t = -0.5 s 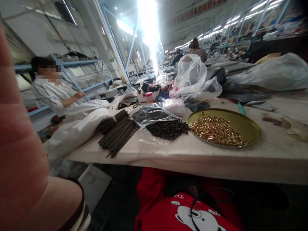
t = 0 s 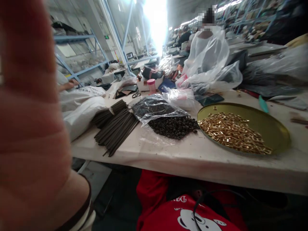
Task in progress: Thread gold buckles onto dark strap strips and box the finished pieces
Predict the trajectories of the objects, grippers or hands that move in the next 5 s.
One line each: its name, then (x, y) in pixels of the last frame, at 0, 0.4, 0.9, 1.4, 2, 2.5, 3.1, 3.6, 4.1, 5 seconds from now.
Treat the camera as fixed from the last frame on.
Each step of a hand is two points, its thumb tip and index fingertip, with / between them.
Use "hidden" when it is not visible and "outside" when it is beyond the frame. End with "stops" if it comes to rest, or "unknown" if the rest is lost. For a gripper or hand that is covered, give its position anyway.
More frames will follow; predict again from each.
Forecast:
dark strap strip: hidden hidden (134, 128) (147, 147) (185, 186) (184, 174) (180, 158) (181, 150) (187, 150) (189, 149)
small black keeper loop: hidden hidden hidden hidden hidden hidden (195, 129) (191, 139) (187, 151) hidden

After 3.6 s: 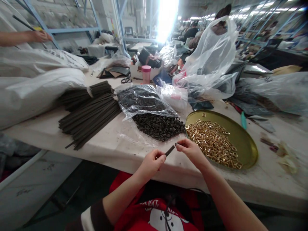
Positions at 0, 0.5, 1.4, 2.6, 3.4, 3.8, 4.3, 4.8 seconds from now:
dark strap strip: (164, 157) (170, 159) (172, 157) (165, 156) (165, 157) (165, 159) stops
small black keeper loop: (176, 145) (170, 159) hidden hidden hidden hidden hidden hidden
left hand: (166, 156)/(165, 158) (168, 161)/(166, 165) (173, 158)/(174, 162) (173, 161)/(172, 162) (170, 161)/(168, 165) (170, 164)/(169, 167) (167, 161)/(167, 163) (169, 163)/(168, 164)
right hand: (176, 146)/(177, 146) (172, 157)/(170, 154) (201, 134)/(199, 137) (175, 159)/(174, 163) (174, 159)/(173, 160) (171, 161)/(170, 163) (171, 162)/(169, 158) (173, 163)/(171, 161)

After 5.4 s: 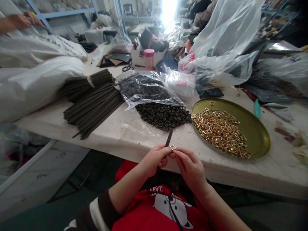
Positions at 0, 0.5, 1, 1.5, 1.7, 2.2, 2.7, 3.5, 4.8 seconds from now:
dark strap strip: (166, 146) (166, 148) (168, 145) (168, 146) (170, 147) (168, 157) (170, 154) (172, 156) (173, 155)
gold buckle: (173, 148) (175, 151) (175, 152) (175, 151) (176, 155) (184, 151) (173, 154) (172, 159) (170, 155)
left hand: (174, 148)/(173, 154) (175, 151)/(174, 156) (172, 150)/(173, 154) (175, 151)/(173, 155) (177, 150)/(174, 156) (167, 160)/(169, 165) (170, 157)/(171, 162) (171, 158)/(169, 163) (171, 158)/(169, 161)
right hand: (177, 158)/(171, 152) (175, 151)/(175, 149) (178, 151)/(178, 146) (175, 152)/(176, 149) (177, 151)/(177, 150) (186, 151)/(183, 147) (175, 152)/(174, 150) (175, 157)/(172, 158) (173, 156)/(175, 158)

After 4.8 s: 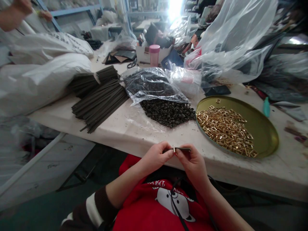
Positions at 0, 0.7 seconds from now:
right hand: (176, 151)/(178, 152) (186, 151)/(177, 151)

